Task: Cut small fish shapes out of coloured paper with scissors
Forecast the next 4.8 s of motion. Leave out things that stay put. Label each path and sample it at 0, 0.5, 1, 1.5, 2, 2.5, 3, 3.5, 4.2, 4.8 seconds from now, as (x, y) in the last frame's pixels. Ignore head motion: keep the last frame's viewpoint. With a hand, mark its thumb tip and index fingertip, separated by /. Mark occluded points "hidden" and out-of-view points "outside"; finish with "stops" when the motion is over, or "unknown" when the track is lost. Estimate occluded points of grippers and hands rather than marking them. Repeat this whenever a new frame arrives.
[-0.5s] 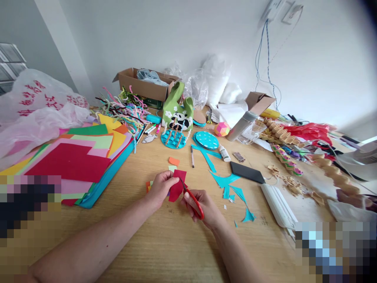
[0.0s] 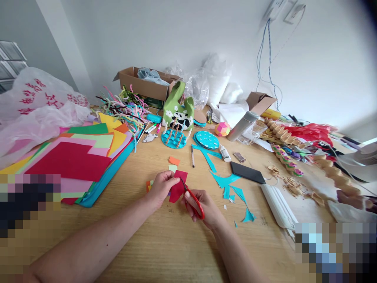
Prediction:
small piece of red paper: (179, 184) (179, 184) (182, 182) (183, 181) (183, 180) (188, 182) (186, 183) (187, 184) stops

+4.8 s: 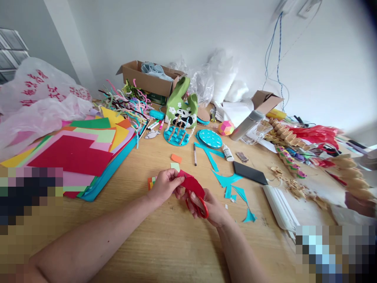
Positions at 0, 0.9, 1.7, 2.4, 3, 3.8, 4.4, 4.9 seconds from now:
right hand: (192, 193)/(187, 203) (191, 192)/(187, 203) (190, 192)/(188, 204) (190, 195)/(188, 205) (189, 195)/(188, 204) (189, 196)/(189, 206) (187, 198)/(189, 205) (186, 200)/(186, 203)

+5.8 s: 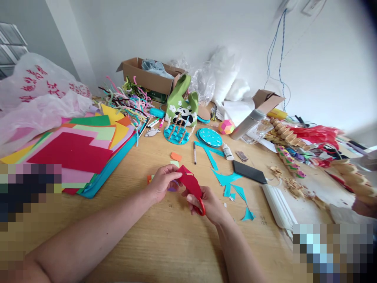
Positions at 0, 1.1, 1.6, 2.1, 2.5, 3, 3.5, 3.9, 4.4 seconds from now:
red-handled scissors: (196, 197) (201, 192) (211, 186) (203, 188) (202, 188) (199, 191) (188, 199) (189, 199) (190, 196)
small piece of red paper: (189, 182) (178, 200) (187, 181) (180, 177) (176, 172) (177, 173) (171, 166) (171, 168) (172, 170)
left hand: (184, 174)/(182, 175) (194, 194)/(187, 192) (196, 199)/(196, 185) (190, 181)/(186, 184) (185, 176)/(179, 180) (186, 176)/(181, 180) (181, 168)/(178, 173) (181, 170)/(176, 178) (183, 173)/(178, 180)
right hand: (186, 197)/(185, 200) (189, 195)/(195, 197) (203, 178)/(202, 188) (194, 181)/(194, 191) (194, 180)/(194, 190) (190, 186)/(194, 192) (182, 190)/(181, 206) (184, 189)/(181, 205) (185, 186)/(181, 201)

